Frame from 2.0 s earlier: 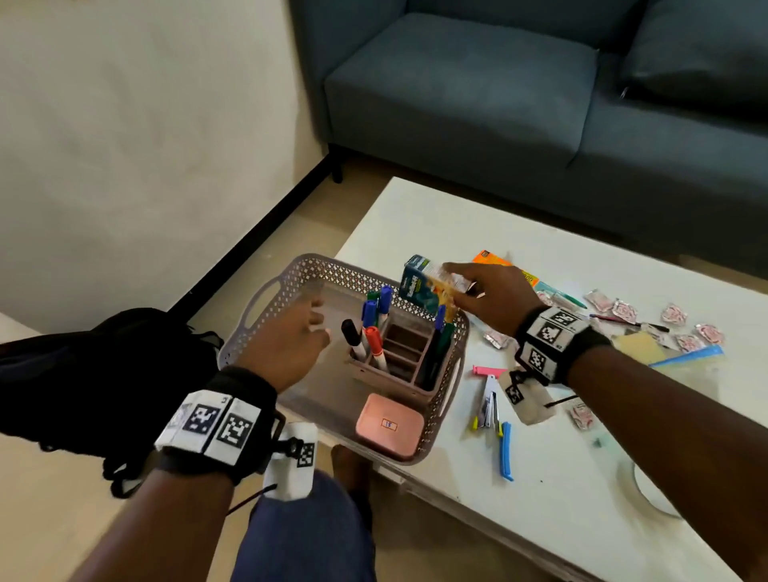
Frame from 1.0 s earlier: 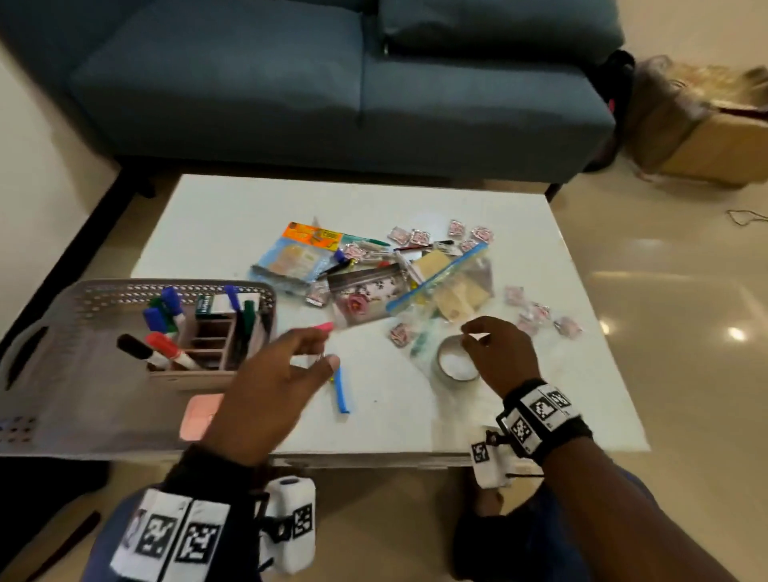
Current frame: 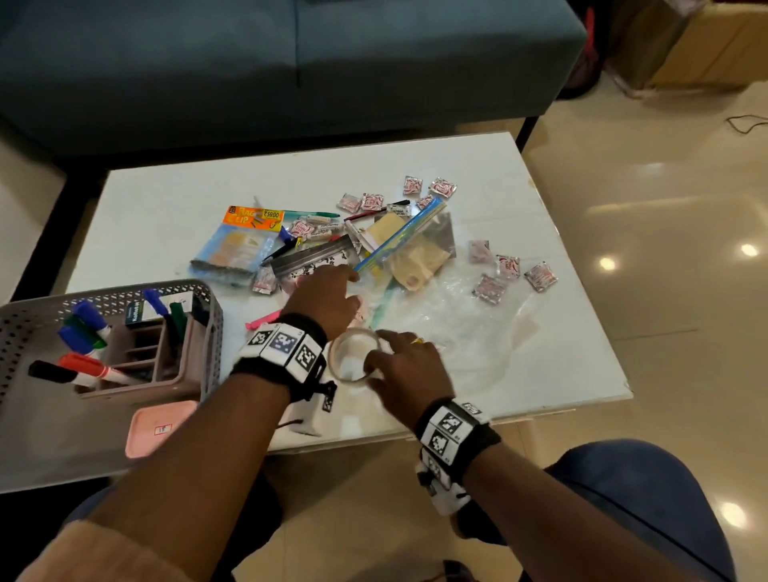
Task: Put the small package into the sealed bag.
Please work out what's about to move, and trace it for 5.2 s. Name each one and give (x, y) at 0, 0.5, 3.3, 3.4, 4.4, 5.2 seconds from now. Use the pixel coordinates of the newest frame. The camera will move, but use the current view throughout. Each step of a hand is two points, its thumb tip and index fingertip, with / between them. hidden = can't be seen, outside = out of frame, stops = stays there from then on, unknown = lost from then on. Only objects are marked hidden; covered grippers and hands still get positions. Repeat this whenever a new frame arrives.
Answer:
clear zip bag with blue seal: (438, 288) (434, 288) hidden hidden outside outside
green pen: (380, 308) (380, 308) (245, 291) (213, 284) hidden hidden
right hand: (377, 384)/(375, 371) (485, 344)/(510, 311) (280, 284)/(264, 274) (255, 275)/(238, 267) (57, 399)/(99, 429) outside

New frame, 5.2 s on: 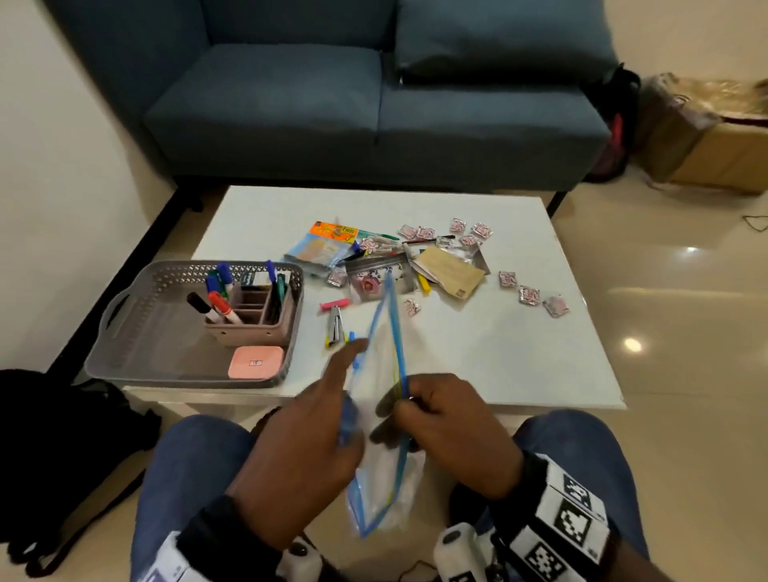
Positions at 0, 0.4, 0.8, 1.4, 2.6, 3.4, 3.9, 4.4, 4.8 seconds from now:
clear zip bag with blue seal: (384, 414) (361, 403) (333, 416) (338, 383) (436, 372) (431, 351) (430, 349) (403, 356) (413, 361)
small red and silver packet: (412, 307) (412, 307) (412, 307) (407, 312) (424, 347) hidden hidden hidden hidden
small red and silver packet: (556, 306) (556, 306) (556, 306) (556, 306) (556, 306) hidden hidden (446, 319) (400, 336)
left hand: (369, 433)/(377, 344) (304, 397)/(303, 383) (286, 444)/(273, 405) (316, 384)/(324, 334) (423, 355)/(406, 292) (411, 351)/(396, 287) (407, 351)/(395, 283) (383, 354)/(357, 289) (390, 362)/(367, 292)
right hand: (400, 410)/(380, 416) (424, 395)/(405, 380) (387, 377)/(390, 395) (406, 313)/(405, 305) (428, 342)/(424, 336) (546, 309)/(540, 298) (553, 324)/(548, 320) (454, 312)/(454, 307) (431, 332)/(417, 317)

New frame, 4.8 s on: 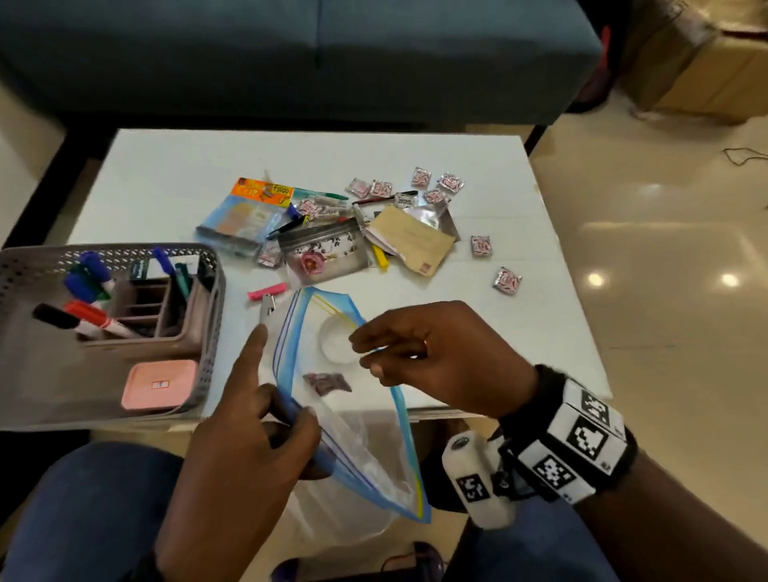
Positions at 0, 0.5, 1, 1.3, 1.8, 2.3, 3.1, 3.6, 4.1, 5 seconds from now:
clear zip bag with blue seal: (348, 414) (348, 399) (343, 406) (329, 432) (349, 412) (340, 412) (484, 366) hidden hidden (441, 330)
small red and silver packet: (506, 281) (501, 273) (408, 289) (296, 384) hidden hidden hidden hidden hidden hidden
small red and silver packet: (481, 246) (481, 246) (481, 246) (481, 246) (478, 243) (444, 250) hidden hidden hidden hidden
left hand: (316, 416)/(275, 315) (318, 404)/(285, 312) (314, 401)/(274, 315) (303, 418)/(260, 329) (318, 421)/(285, 324) (310, 407)/(273, 315) (406, 265)/(396, 250) unknown
right hand: (375, 364)/(355, 341) (502, 284)/(501, 270) (417, 290)/(409, 273) (342, 342)/(316, 313) (479, 248)/(470, 245) (437, 259)/(431, 258) (544, 376)/(493, 338) unknown

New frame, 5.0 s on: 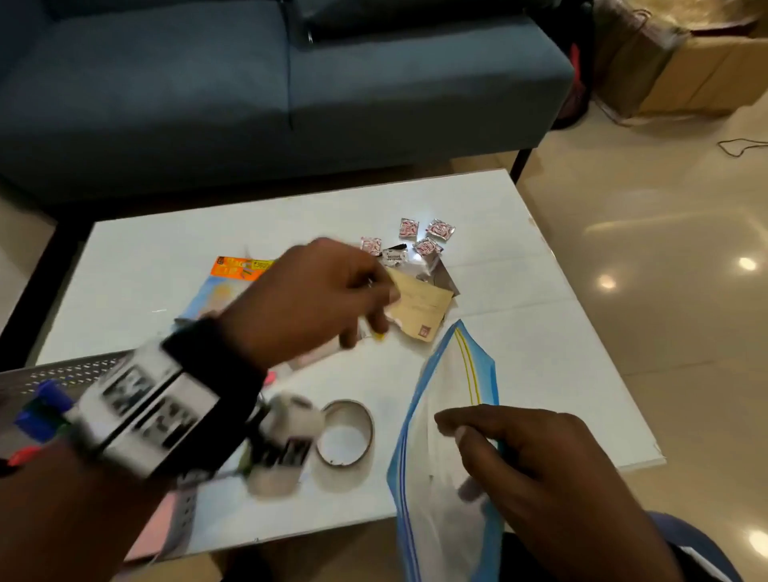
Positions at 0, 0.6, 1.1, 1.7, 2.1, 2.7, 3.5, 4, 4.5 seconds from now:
clear zip bag with blue seal: (446, 462) (454, 365) (452, 374) (456, 394) (414, 429) (402, 512) (356, 501) hidden hidden
small silver wrapped packet: (394, 256) (401, 255) (404, 258) (411, 280) (423, 318) (401, 483) hidden hidden hidden
left hand: (401, 298)/(403, 314) (389, 256)/(414, 247) (394, 267)/(407, 250) (406, 266)/(405, 254) (417, 340)/(426, 308) (397, 455)/(413, 426) outside unknown
right hand: (454, 432)/(420, 423) (473, 391)/(435, 388) (466, 399)/(431, 408) (462, 402)/(440, 384) (450, 343)/(425, 381) (454, 449)/(405, 412) (474, 483)/(416, 465) unknown

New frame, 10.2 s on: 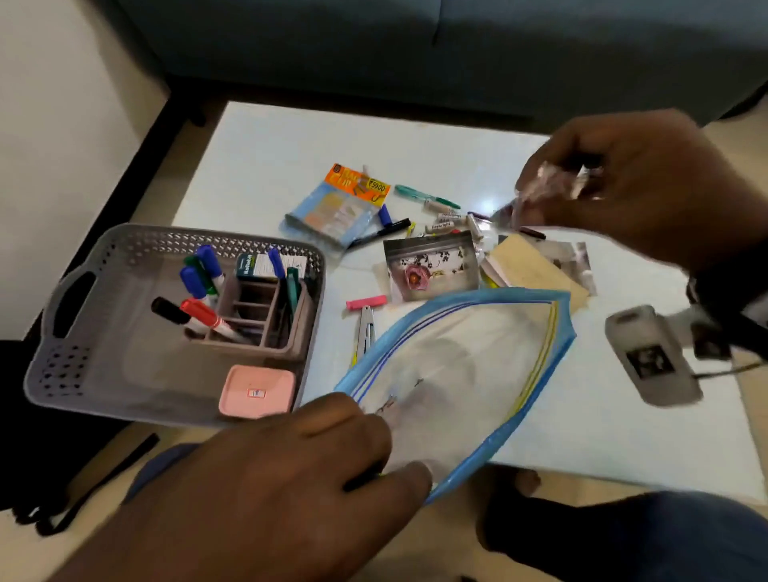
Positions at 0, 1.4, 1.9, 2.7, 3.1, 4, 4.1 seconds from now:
photo with pink flower: (432, 266) (432, 266) hidden hidden (428, 309) stops

